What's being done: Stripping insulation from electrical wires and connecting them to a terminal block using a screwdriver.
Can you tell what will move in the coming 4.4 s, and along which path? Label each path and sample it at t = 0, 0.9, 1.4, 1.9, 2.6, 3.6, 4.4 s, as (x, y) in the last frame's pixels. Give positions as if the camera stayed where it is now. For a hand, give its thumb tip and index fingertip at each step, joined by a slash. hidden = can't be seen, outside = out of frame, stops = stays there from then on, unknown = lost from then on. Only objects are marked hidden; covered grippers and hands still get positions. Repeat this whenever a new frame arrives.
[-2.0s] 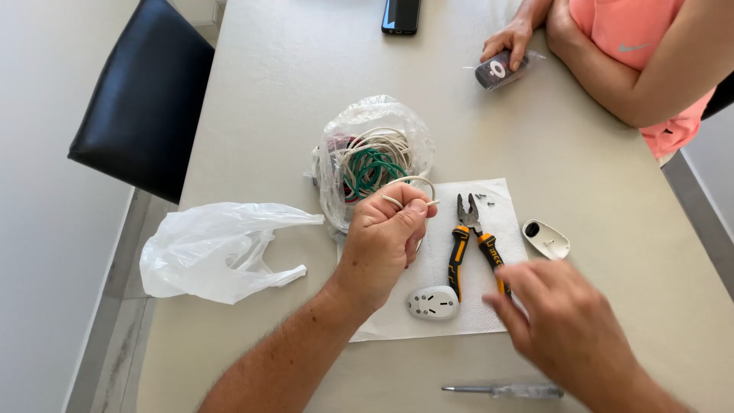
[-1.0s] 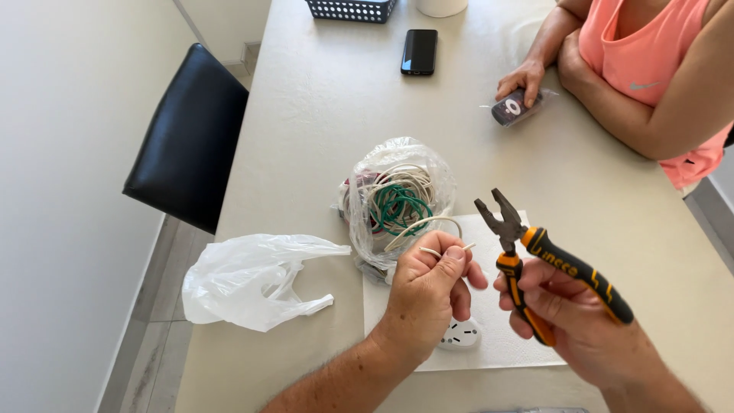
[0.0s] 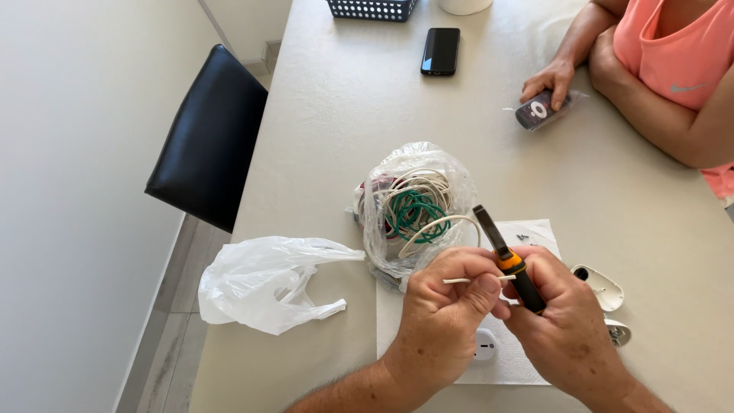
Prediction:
orange and black pliers: (510, 263) (514, 277) (514, 283) (514, 282) (503, 283) (518, 293) (538, 309)
white electrical cable: (456, 217) (471, 213) (473, 212) (474, 214) (462, 213) (461, 216) (473, 225)
left hand: (496, 278)/(501, 282) (484, 265)/(487, 276) (494, 270)/(488, 289) (494, 268)/(492, 287) (475, 258)/(466, 276) (495, 269)/(480, 293) (503, 294)/(492, 312)
right hand: (495, 296)/(492, 279) (525, 273)/(526, 273) (527, 275)/(529, 281) (522, 279)/(536, 291) (521, 317)/(499, 301) (535, 330)/(520, 338) (585, 367)/(555, 368)

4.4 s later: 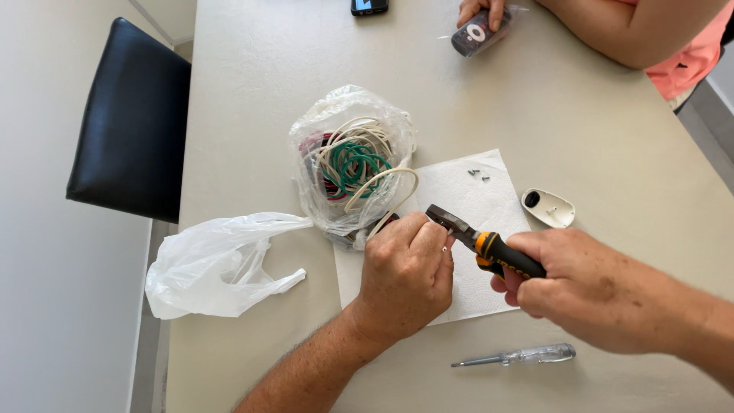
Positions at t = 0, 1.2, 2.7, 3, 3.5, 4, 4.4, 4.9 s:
orange and black pliers: (486, 244) (489, 239) (484, 260) (500, 253) (494, 275) (485, 280) (467, 323) (467, 323)
white electrical cable: (404, 170) (410, 175) (391, 175) stops
left hand: (444, 236)/(435, 256) (446, 242)/(441, 272) (441, 244)/(424, 261) (434, 257)/(424, 270) (426, 234)/(414, 252) (432, 245)/(424, 259) (443, 258)/(435, 279) (447, 271)/(441, 287)
right hand: (532, 292)/(506, 299) (549, 269)/(556, 279) (531, 305)/(511, 302) (555, 294)/(553, 288) (526, 317)/(532, 303) (491, 332)/(514, 298) (458, 266)/(450, 257) (472, 273)/(494, 287)

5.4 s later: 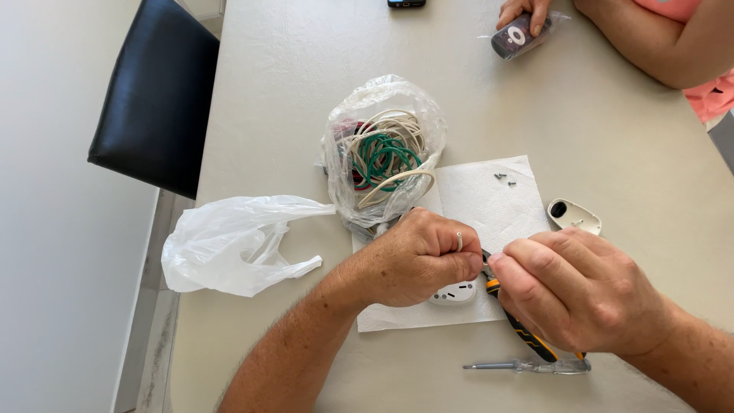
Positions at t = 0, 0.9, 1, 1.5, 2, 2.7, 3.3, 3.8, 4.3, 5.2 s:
orange and black pliers: (510, 315) (510, 315) (510, 315) (510, 315) (510, 315) (510, 315) (500, 284) (512, 263) (544, 238) (545, 247)
white electrical cable: (421, 172) (421, 173) (422, 173) (421, 173) (421, 176) (423, 170) (424, 170) (421, 173) (425, 166) (440, 160)
left hand: (474, 261)/(458, 279) (469, 264)/(463, 282) (478, 266)/(465, 283) (480, 270)/(450, 282) (471, 266)/(459, 284) (463, 225)/(462, 227) (461, 225)/(460, 230) (450, 218)/(452, 228) (466, 220)/(475, 230) (482, 254)/(491, 262)
right hand: (504, 275)/(503, 260) (501, 274)/(513, 267) (510, 275)/(501, 266) (494, 273)/(508, 289) (499, 269)/(498, 263) (507, 303)/(534, 295) (516, 324)/(537, 308) (530, 298)/(577, 297) (558, 266)/(580, 257) (534, 260)/(539, 255)

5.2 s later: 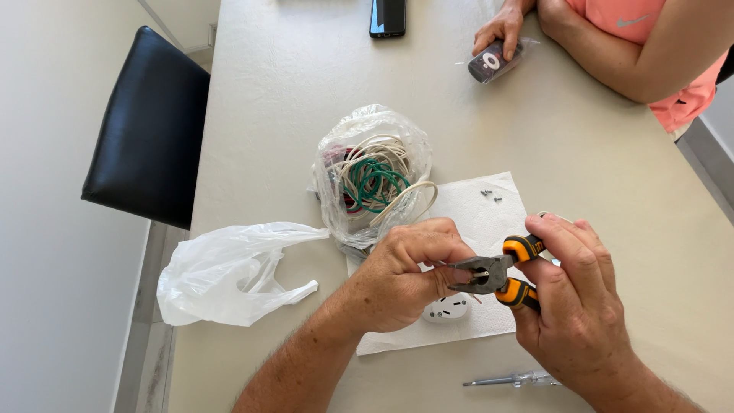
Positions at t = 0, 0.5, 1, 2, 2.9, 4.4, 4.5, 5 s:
orange and black pliers: (510, 272) (507, 277) (499, 278) (495, 270) (493, 265) (496, 259) (493, 257) (505, 269)
white electrical cable: (425, 184) (426, 184) (427, 185) (429, 189) (429, 192) (424, 192) (423, 188) (423, 201)
left hand: (471, 271)/(481, 278) (474, 277)/(477, 285) (477, 276)/(473, 288) (451, 256)/(443, 267) (449, 257)/(435, 271) (453, 244)/(440, 264) (452, 242)/(441, 259) (466, 256)/(448, 276)
right hand: (522, 274)/(526, 268) (520, 273)/(523, 268) (505, 284)/(525, 280) (501, 294)/(546, 323) (500, 292)/(547, 317) (500, 294)/(536, 299) (494, 295)/(525, 292) (536, 312)/(528, 303)

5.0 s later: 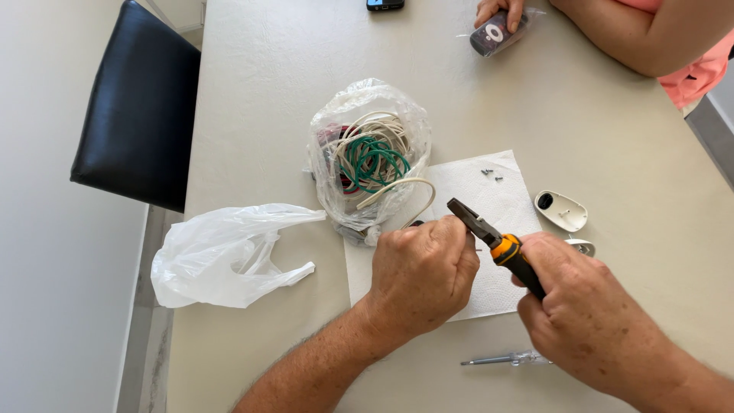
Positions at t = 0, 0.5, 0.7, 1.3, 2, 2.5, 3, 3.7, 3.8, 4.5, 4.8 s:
orange and black pliers: (505, 249) (532, 247) (496, 277) (485, 285) stops
white electrical cable: (421, 180) (428, 180) (428, 177) (430, 186) (427, 187) (427, 185) (427, 185) (423, 168) stops
left hand: (465, 236)/(446, 256) (453, 230)/(436, 248) (440, 229)/(430, 245) (435, 241)/(423, 256) (441, 249)/(428, 259) (443, 253)/(433, 263) (441, 250)/(432, 262) (449, 240)/(437, 261) (444, 245)/(439, 262) (458, 213)/(453, 221) (455, 211)/(448, 219)
right hand: (536, 293)/(528, 284) (555, 292)/(559, 293) (518, 328)/(525, 318) (478, 262)/(469, 245) (473, 246)/(488, 262) (470, 257)/(473, 241) (472, 255)/(469, 242) (482, 247)/(497, 260) (480, 244)/(500, 253) (588, 248)/(597, 237) (575, 283)/(581, 236)

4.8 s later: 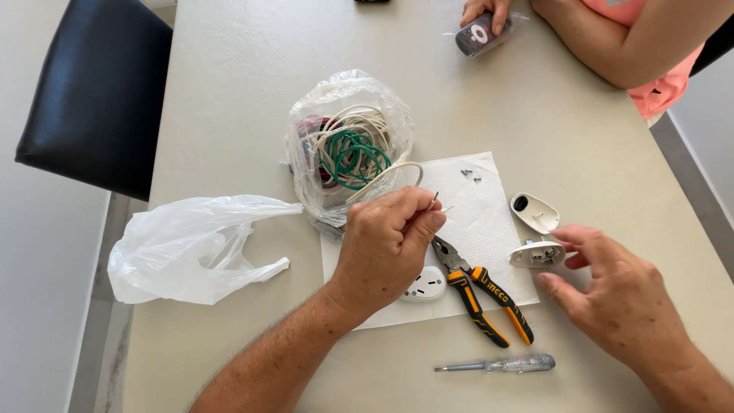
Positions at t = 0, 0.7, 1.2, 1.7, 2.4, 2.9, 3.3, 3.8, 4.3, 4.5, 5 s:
white electrical cable: (411, 164) (409, 168) (405, 166) (412, 171) (415, 177) (413, 183) (415, 184) (414, 185) (415, 187) stops
white plug half with screw terminals: (538, 255) (530, 244) (458, 249) (458, 249) (454, 251) (456, 274) (454, 275) (451, 276) (450, 279) (448, 281) (444, 276)
left hand: (437, 210)/(429, 218) (446, 227)/(435, 238) (425, 242)/(420, 248) (429, 250)/(421, 265) (424, 263)/(420, 281) (423, 271)/(411, 288) (417, 271)/(409, 283) (422, 279)/(410, 288) (425, 281)/(411, 289) (427, 279)/(410, 281) (431, 278)/(443, 256)
right hand: (547, 283)/(554, 238) (536, 265)/(522, 240) (461, 265)/(447, 233) (463, 262)/(450, 224) (458, 265)/(448, 222) (466, 278)/(442, 244) (463, 281)/(445, 248) (458, 284)/(439, 249) (456, 289)/(438, 254) (455, 290)/(437, 256) (451, 285)/(432, 251)

